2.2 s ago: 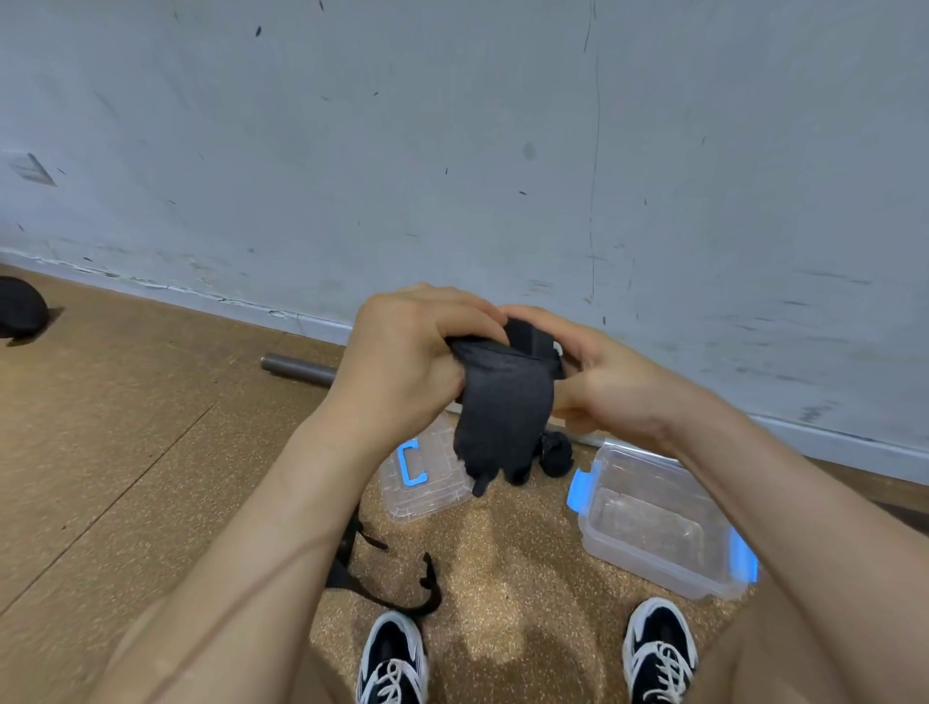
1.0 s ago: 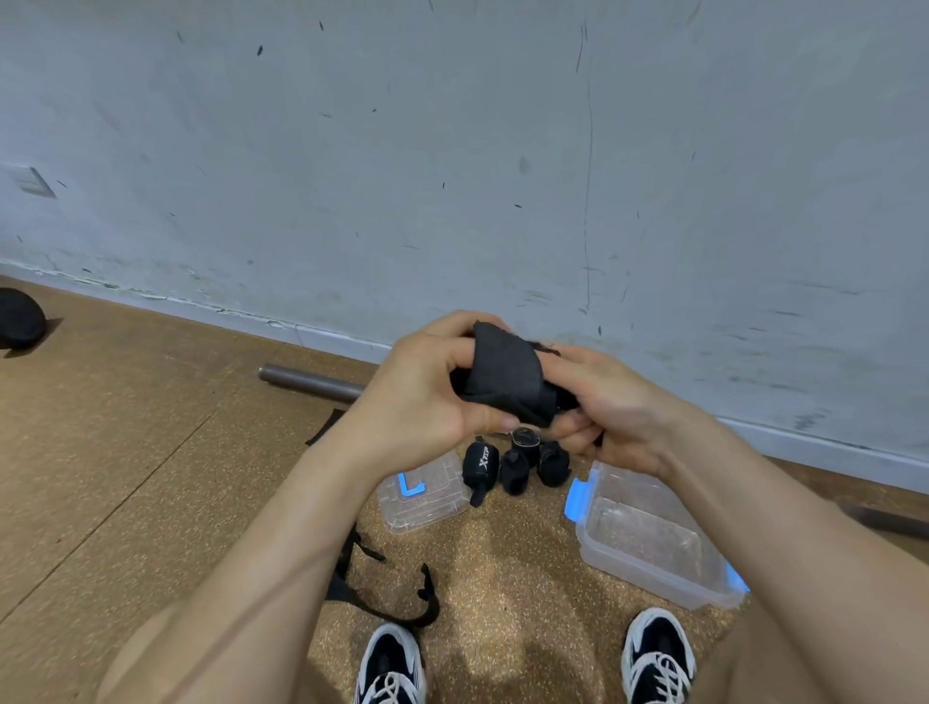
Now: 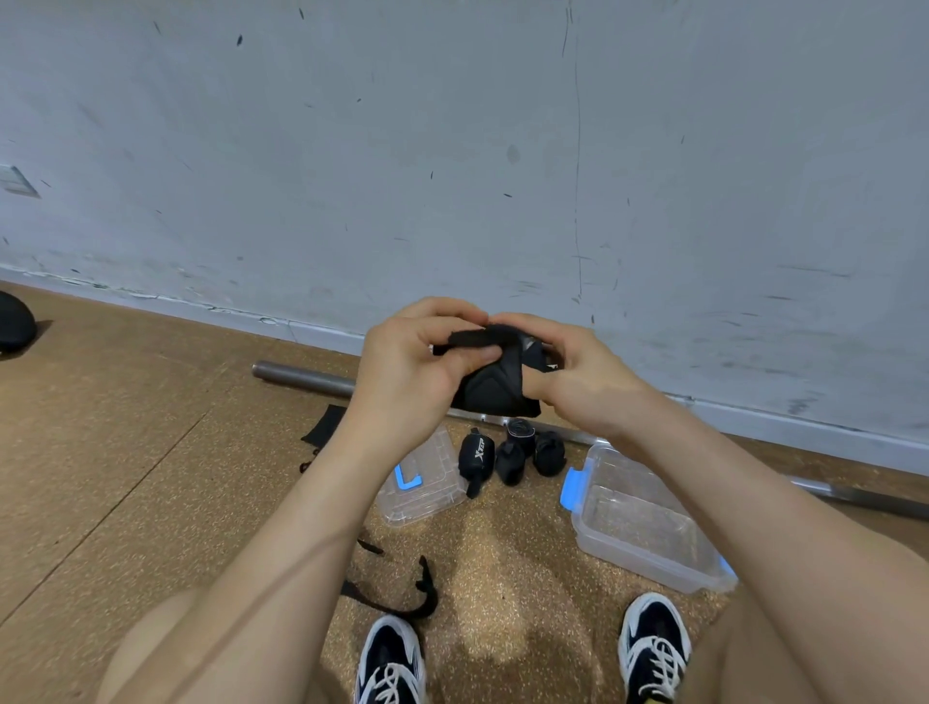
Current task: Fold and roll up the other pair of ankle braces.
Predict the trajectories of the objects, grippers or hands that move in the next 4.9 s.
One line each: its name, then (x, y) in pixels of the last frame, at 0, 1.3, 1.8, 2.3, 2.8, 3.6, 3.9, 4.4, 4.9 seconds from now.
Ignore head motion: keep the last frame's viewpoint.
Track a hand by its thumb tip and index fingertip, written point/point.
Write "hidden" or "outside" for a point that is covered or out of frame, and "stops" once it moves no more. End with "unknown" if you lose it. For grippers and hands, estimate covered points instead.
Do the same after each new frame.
black ankle brace roll: (493, 372) (487, 361) (499, 358) (496, 365) (459, 354) (469, 303) (408, 383) (452, 485) (517, 499)
left hand: (491, 350)/(504, 332) (496, 380)/(488, 317) (498, 331)/(503, 308) (498, 323)/(506, 313) (444, 289)/(459, 329) (419, 292)/(455, 318) (421, 358)/(409, 372) (425, 460)/(452, 497) (521, 503)/(510, 521)
right hand: (510, 371)/(479, 328) (495, 375)/(482, 340) (501, 359)/(489, 332) (509, 339)/(499, 356) (436, 366)/(461, 317) (455, 354)/(489, 274) (398, 437)/(421, 339) (467, 461)/(476, 449) (526, 504)/(527, 461)

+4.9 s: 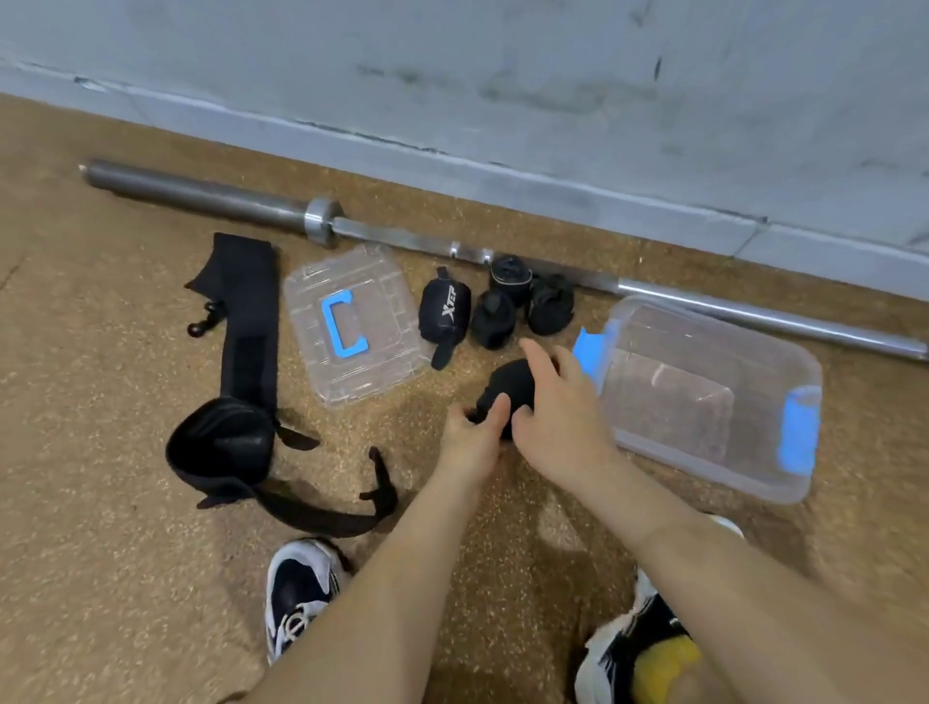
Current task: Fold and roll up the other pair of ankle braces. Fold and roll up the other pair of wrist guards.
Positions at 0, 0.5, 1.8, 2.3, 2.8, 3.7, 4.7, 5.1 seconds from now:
black ankle brace roll: (508, 395) (526, 345) (527, 356) stops
plain black wrist wrap: (248, 334) (248, 334) (248, 334) (275, 381) (275, 372) (351, 473) (206, 9) (409, 7)
black wrist wrap with grey stripes: (254, 472) (254, 472) (345, 445) (459, 424) (466, 415) hidden hidden outside
left hand: (512, 394)/(494, 410) (511, 401)/(502, 359) (329, 432)/(348, 412) (332, 434)/(314, 426) (361, 497)/(341, 469) unknown
right hand: (522, 401)/(526, 332) (505, 379)/(512, 334) (341, 434)/(330, 430) (480, 451)/(464, 437) (483, 416)/(453, 395) unknown

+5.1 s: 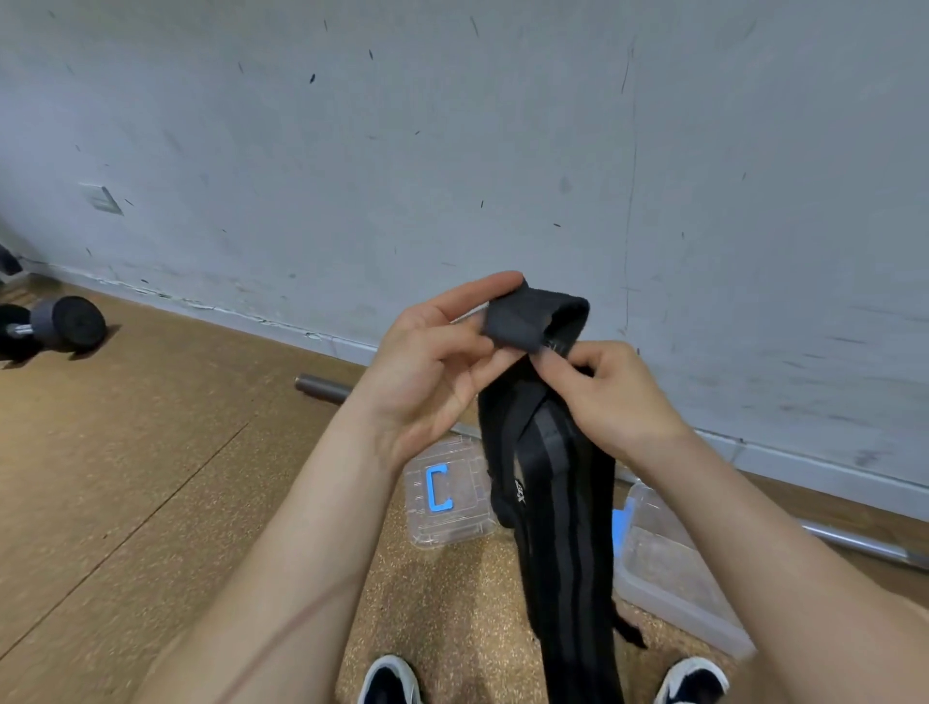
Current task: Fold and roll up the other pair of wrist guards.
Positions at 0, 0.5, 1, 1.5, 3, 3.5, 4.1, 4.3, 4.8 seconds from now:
plain black wrist wrap: (520, 363) (543, 469) (543, 447) (472, 413) (455, 450) (449, 485) (466, 464) (455, 449) (453, 348)
black wrist wrap with grey stripes: (566, 523) (621, 492) (626, 485) (608, 460) (599, 424) (529, 456) (574, 398) (573, 419) (549, 479)
left hand: (499, 351)/(525, 290) (492, 334)/(493, 318) (476, 306)/(441, 309) (498, 332)/(481, 330) (463, 381)/(492, 314) (503, 370)/(508, 391) (478, 384)/(495, 359) (452, 359)/(465, 312) (423, 313)/(421, 267)
right hand: (522, 349)/(541, 392) (553, 389)/(594, 407) (548, 398)/(591, 416) (573, 288)/(565, 340) (597, 312)/(553, 336) (520, 376)/(510, 348) (560, 343)/(599, 271) (555, 386)/(541, 357) (516, 387)/(535, 411)

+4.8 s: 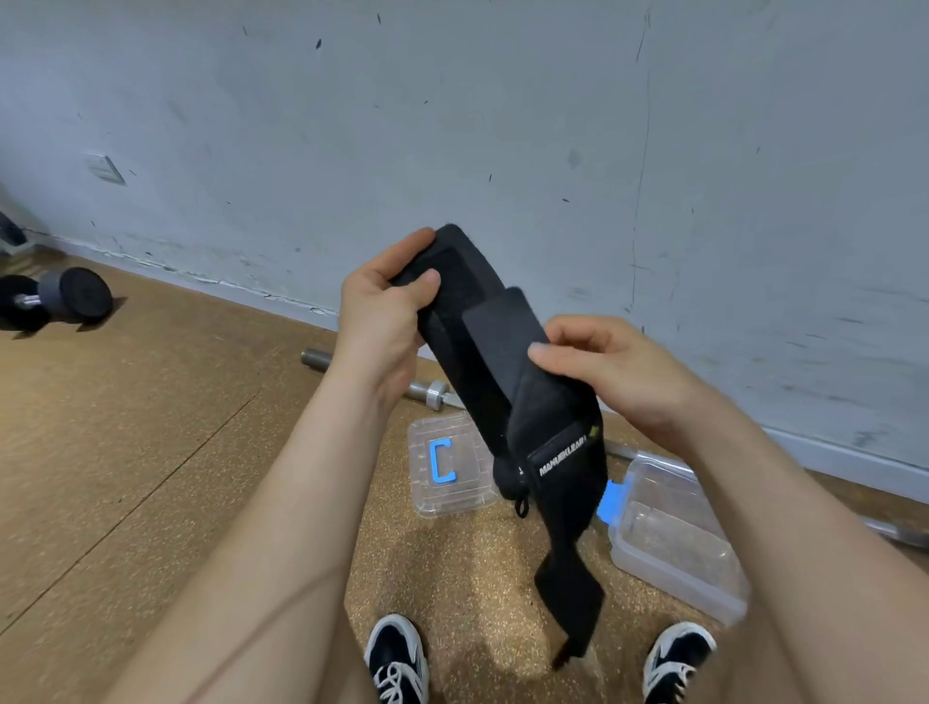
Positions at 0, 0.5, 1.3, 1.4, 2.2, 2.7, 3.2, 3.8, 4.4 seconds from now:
plain black wrist wrap: (462, 319) (460, 314) (476, 351) (476, 344) (483, 341) (471, 314) (501, 320) (500, 327) (456, 305)
black wrist wrap with grey stripes: (555, 443) (506, 399) (526, 414) (522, 414) (524, 414) (525, 406) (529, 426) (516, 456) (507, 456)
left hand: (434, 281)/(433, 236) (494, 312)/(433, 277) (514, 362)/(513, 329) (529, 359)/(522, 326) (525, 357)/(532, 309) (517, 335)/(523, 306) (504, 290)/(521, 306) (495, 280)/(502, 309) (458, 279)/(452, 288)
right hand: (525, 354)/(542, 378) (542, 297)/(525, 305) (535, 308)/(526, 318) (534, 306)/(529, 315) (544, 302)/(540, 314) (534, 302)/(541, 302) (515, 310)/(507, 318) (513, 304)/(531, 334) (487, 326)/(526, 300)

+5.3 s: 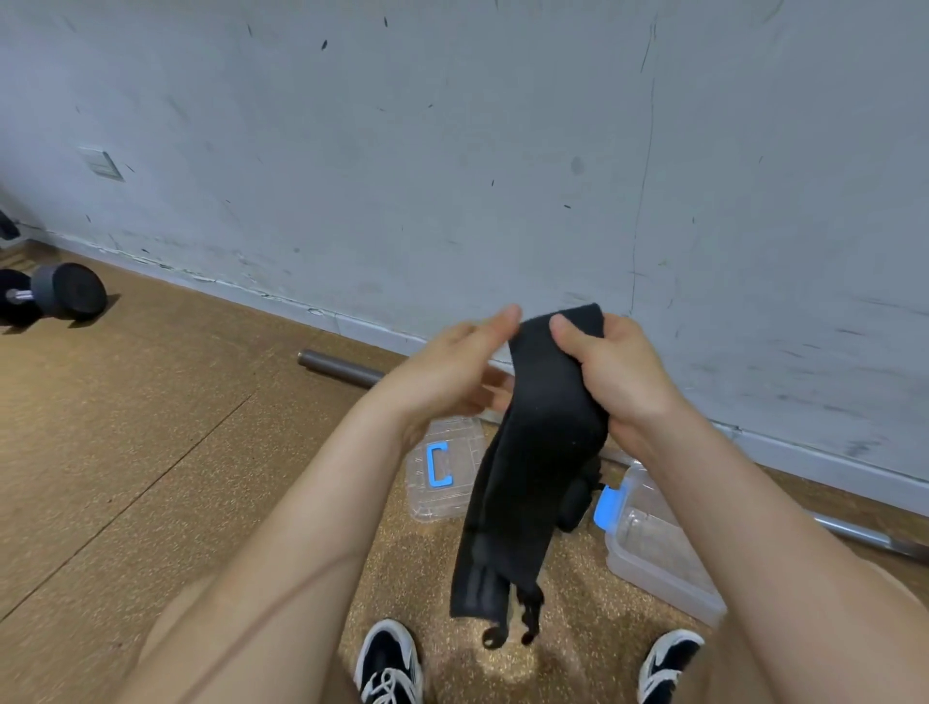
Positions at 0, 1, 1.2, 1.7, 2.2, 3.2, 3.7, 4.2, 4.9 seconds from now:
plain black wrist wrap: (544, 421) (546, 413) (512, 387) (503, 368) (487, 353) (481, 325) (501, 328) (511, 344) (578, 328)
black wrist wrap with grey stripes: (489, 552) (536, 559) (552, 527) (516, 478) (493, 443) (498, 449) (489, 440) (487, 428) (536, 378)
left hand: (519, 307)/(518, 342) (534, 367)/(536, 343) (471, 310)/(482, 309) (498, 363)/(514, 349) (480, 337)/(480, 323) (472, 353)/(478, 290) (485, 346)/(498, 290) (473, 345)/(468, 307) (477, 466)/(496, 437)
right hand: (550, 319)/(536, 331) (568, 298)/(536, 333) (511, 378)/(502, 372) (483, 372)/(493, 345) (589, 384)/(551, 400) (543, 365)/(541, 411) (523, 383)/(500, 385) (535, 361)/(514, 335) (583, 337)/(569, 316)

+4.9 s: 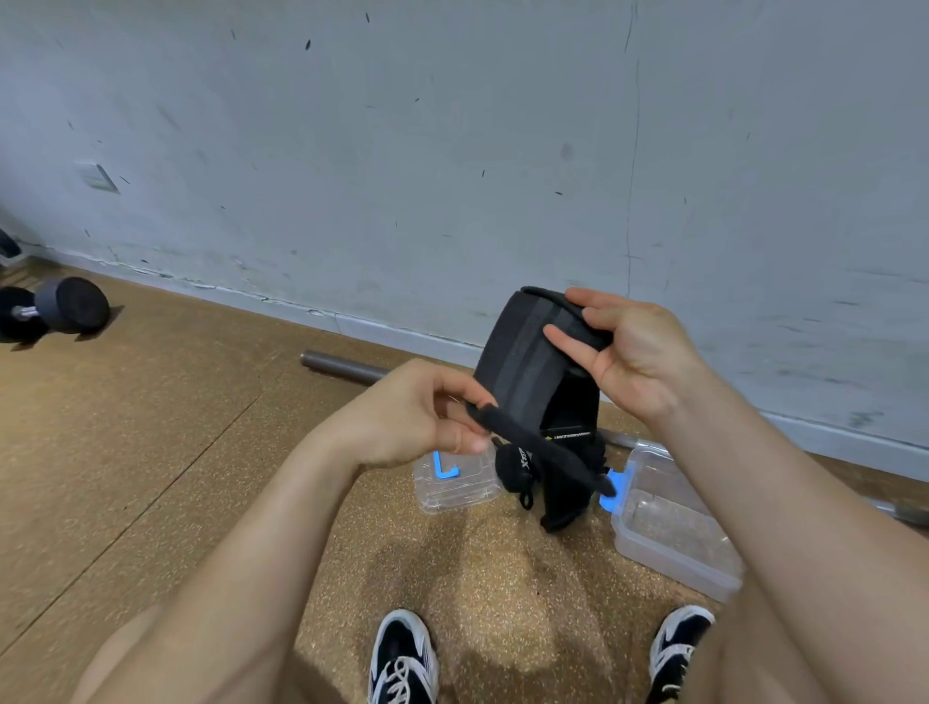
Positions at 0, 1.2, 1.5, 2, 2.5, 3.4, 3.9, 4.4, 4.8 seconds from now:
plain black wrist wrap: (569, 312) (553, 293) (536, 302) (531, 314) (537, 296) (550, 294) (552, 296) (528, 311) (538, 306)
black wrist wrap with grey stripes: (530, 363) (515, 333) (501, 341) (502, 349) (501, 334) (504, 330) (505, 331) (507, 347) (508, 342)
left hand: (476, 452)/(493, 422) (487, 363)/(501, 347) (496, 396)/(495, 359) (488, 382)/(489, 373) (488, 344)/(479, 327) (495, 337)/(486, 339) (507, 334)/(487, 327) (510, 339)/(491, 334) (514, 328)/(486, 321)
right hand: (574, 320)/(560, 301) (516, 372)/(534, 281) (513, 380)/(514, 294) (515, 390)/(509, 305) (525, 390)/(521, 287) (518, 364)/(533, 282) (506, 369)/(541, 282) (516, 348)/(509, 303) (528, 343)/(525, 295)

